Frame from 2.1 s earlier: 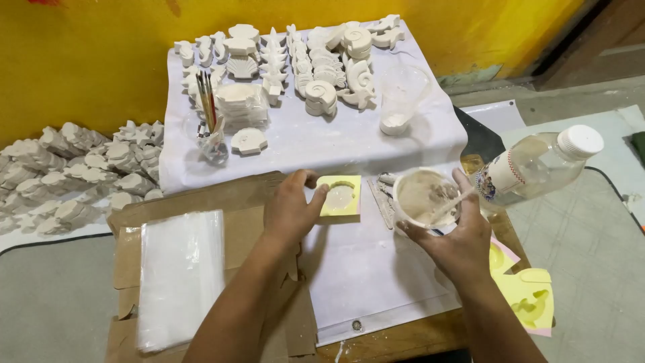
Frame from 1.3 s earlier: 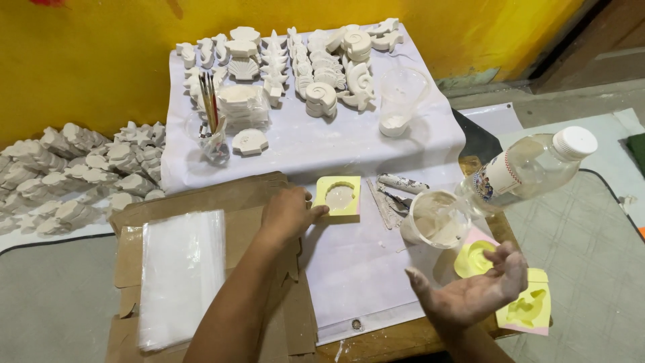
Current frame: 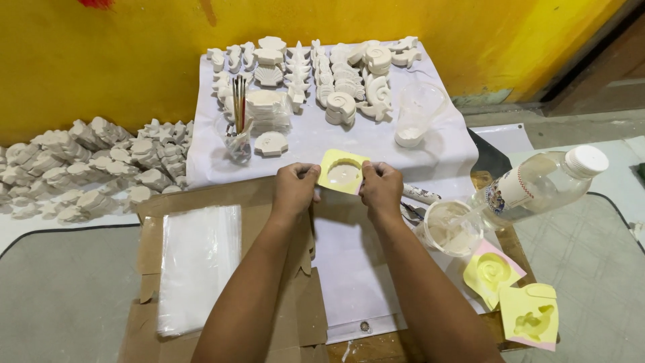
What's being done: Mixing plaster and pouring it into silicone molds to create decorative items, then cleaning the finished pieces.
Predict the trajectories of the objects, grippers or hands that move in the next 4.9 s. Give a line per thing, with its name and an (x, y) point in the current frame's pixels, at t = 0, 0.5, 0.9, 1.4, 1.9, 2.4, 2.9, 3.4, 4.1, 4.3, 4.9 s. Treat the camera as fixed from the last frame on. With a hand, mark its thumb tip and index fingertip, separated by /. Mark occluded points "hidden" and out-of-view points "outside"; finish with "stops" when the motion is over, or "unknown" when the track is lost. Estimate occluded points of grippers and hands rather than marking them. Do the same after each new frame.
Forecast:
yellow square silicone mold with round shell cavity: (343, 172) (322, 135) (318, 135) (318, 137) (327, 135) stops
plaster-coated mixing cup: (450, 228) (450, 228) (450, 228) (450, 228) (450, 228) (453, 227) (374, 193) (357, 195) (373, 192) stops
white bottle cap: (587, 161) (587, 161) (587, 161) (587, 161) (587, 161) (587, 161) (587, 161) (587, 161) (587, 161) (598, 160) (597, 124)
left hand: (316, 168)/(316, 170) (296, 133)/(293, 131) (293, 129)/(291, 126) (295, 131)/(287, 124) (335, 154)/(323, 149) (370, 225)/(379, 199) (326, 200)/(334, 174) (360, 225)/(342, 194) (361, 238)/(323, 174) (356, 241)/(320, 172) (433, 209)/(386, 120)
right hand: (368, 164)/(361, 170) (347, 132)/(342, 138) (343, 135)/(338, 141) (341, 140)/(346, 139) (377, 220)/(379, 203) (418, 238)/(485, 211) (360, 220)/(374, 186) (365, 225)/(379, 166) (540, 206)/(605, 198) (506, 212)/(585, 176) (503, 215)/(542, 153)

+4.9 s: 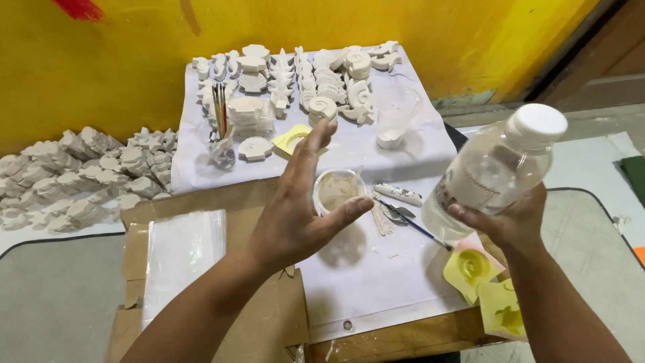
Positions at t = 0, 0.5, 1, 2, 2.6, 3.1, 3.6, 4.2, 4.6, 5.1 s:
clear plastic water bottle: (489, 176) (404, 243) (405, 202) (394, 197) (396, 203) (394, 201) (392, 199) (395, 199) (396, 204) (397, 206)
white bottle cap: (537, 124) (395, 201) (394, 152) hidden (312, 172) (313, 173) (313, 173) (311, 172) (304, 175) (305, 177)
left hand: (370, 205)/(329, 122) (420, 224)/(389, 175) (411, 144)/(354, 169) (341, 124)/(314, 177) (299, 169)/(335, 161) (300, 171)/(333, 169) (297, 172)/(328, 170) (289, 171)/(331, 167) (288, 176)/(325, 172) (291, 177)/(320, 175)
right hand: (457, 213)/(490, 153) (408, 294)/(374, 218) (397, 245)/(401, 167) (407, 241)/(395, 160) (421, 244)/(396, 168) (419, 241)/(394, 163) (417, 235)/(397, 166) (418, 234)/(398, 165) (426, 241)/(393, 165) (427, 242)/(392, 169)

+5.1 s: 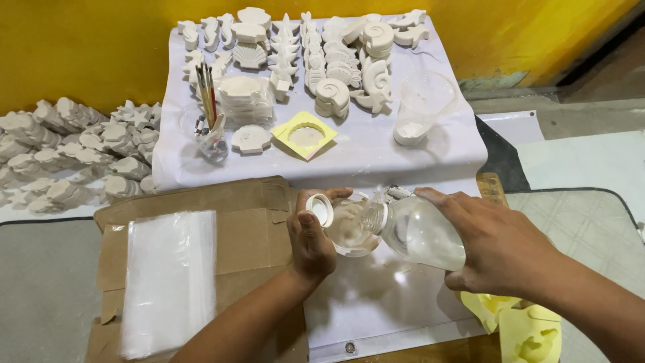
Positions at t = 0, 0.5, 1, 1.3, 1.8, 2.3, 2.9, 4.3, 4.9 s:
clear plastic water bottle: (422, 232) (424, 233) (425, 235) (423, 233) (441, 224) (458, 210) (481, 270) (526, 182) (522, 181)
white bottle cap: (319, 210) (321, 211) (322, 213) (322, 212) (336, 195) (447, 162) (510, 259) (588, 156) (584, 153)
left hand: (303, 214)/(336, 199) (306, 213)/(342, 199) (308, 218)/(339, 201) (306, 218)/(338, 199) (351, 209)/(339, 191) (487, 155)/(399, 182) (515, 316)/(543, 240) (350, 290)/(301, 202) (364, 278)/(324, 210)
right hand: (456, 279)/(421, 188) (457, 282)/(418, 191) (464, 283)/(423, 193) (457, 281)/(419, 190) (445, 281)/(443, 184) (420, 230)/(508, 174) (462, 305)/(455, 196) (488, 206)/(579, 172) (526, 290)/(531, 270)

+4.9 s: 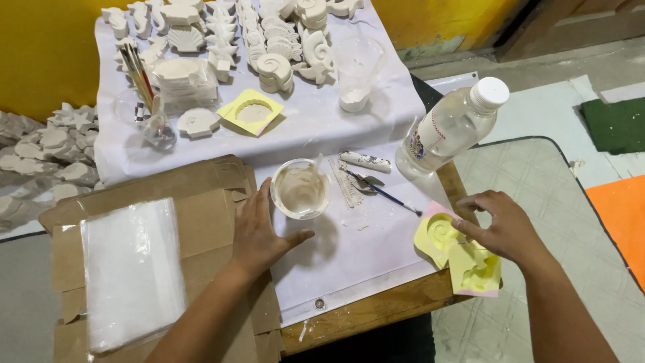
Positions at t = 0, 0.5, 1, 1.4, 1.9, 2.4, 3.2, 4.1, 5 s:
plaster-coated mixing cup: (299, 190) (299, 190) (299, 190) (297, 191) (296, 220) (285, 249) (292, 245) (290, 242) (271, 249)
yellow silicone mold with dolphin cavity: (475, 269) (473, 266) (447, 266) (434, 249) (340, 176) (278, 185) (251, 201) stops
clear plastic cup of plaster powder: (358, 76) (358, 76) (358, 76) (358, 76) (358, 76) (358, 76) (358, 76) (358, 76) (278, 143)
clear plastic spoon: (371, 74) (371, 74) (371, 74) (371, 74) (371, 74) (371, 74) (371, 74) (371, 74) (303, 149)
left hand: (312, 235)/(267, 178) (310, 237)/(258, 186) (317, 252)/(264, 199) (316, 226)/(264, 183) (315, 238)/(287, 208) (295, 268)/(285, 228) (293, 280)/(265, 219) (292, 266)/(270, 222) (277, 193)/(213, 122)
right hand: (456, 224)/(461, 206) (470, 248)/(478, 216) (461, 251)/(462, 242) (460, 236)/(456, 233) (368, 171)/(364, 164) (312, 178)/(309, 157) (329, 165)/(337, 180) (336, 138)/(365, 108) (239, 201)/(255, 93)

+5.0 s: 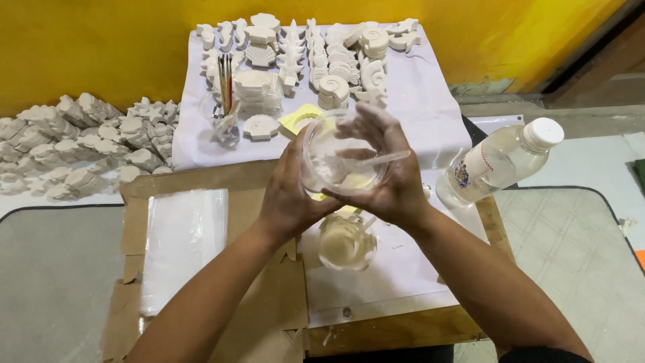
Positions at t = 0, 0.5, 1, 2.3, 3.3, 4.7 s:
clear plastic cup of plaster powder: (343, 154) (321, 162) (316, 163) (329, 171) (327, 167) (292, 179)
clear plastic spoon: (367, 162) (336, 169) (331, 165) (336, 178) (333, 172) (381, 201)
left hand: (349, 196)/(311, 127) (316, 159)/(299, 130) (299, 161)/(296, 127) (305, 166)/(309, 136) (315, 174)/(311, 138) (308, 204)/(273, 170)
right hand: (326, 195)/(358, 106) (347, 176)/(353, 172) (357, 170)/(356, 173) (360, 186)/(349, 181) (358, 157)/(352, 168) (440, 186)/(428, 187)

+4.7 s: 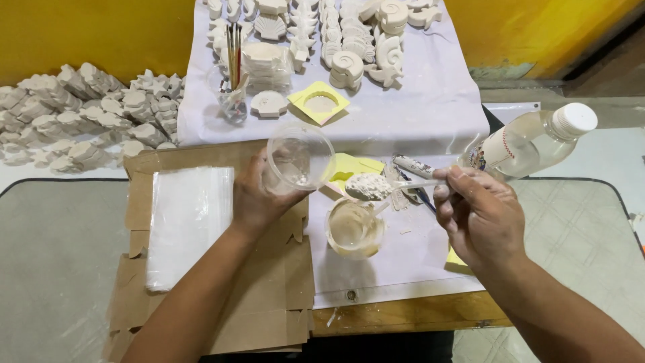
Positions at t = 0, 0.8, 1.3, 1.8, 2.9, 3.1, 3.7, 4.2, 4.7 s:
clear plastic cup of plaster powder: (297, 160) (290, 165) (319, 184) (328, 175) (288, 166) (293, 170) (313, 187) (317, 179) (277, 158)
clear plastic spoon: (388, 186) (367, 233) (354, 188) (333, 174) (381, 210) (372, 233) (337, 184) (332, 175) (378, 218)
left hand: (315, 185)/(279, 149) (306, 192)/(272, 155) (314, 185)/(298, 148) (320, 171)/(317, 139) (293, 194)/(265, 145) (298, 195)/(269, 145) (315, 192)/(295, 153) (319, 186)/(297, 147) (291, 186)/(256, 143)
right hand: (456, 170)/(443, 171) (386, 262)/(379, 247) (400, 200)/(390, 197) (365, 165)/(352, 169) (433, 222)/(426, 217) (397, 257)/(390, 245) (366, 194)/(357, 188) (383, 158)/(371, 157) (411, 234)/(409, 234)

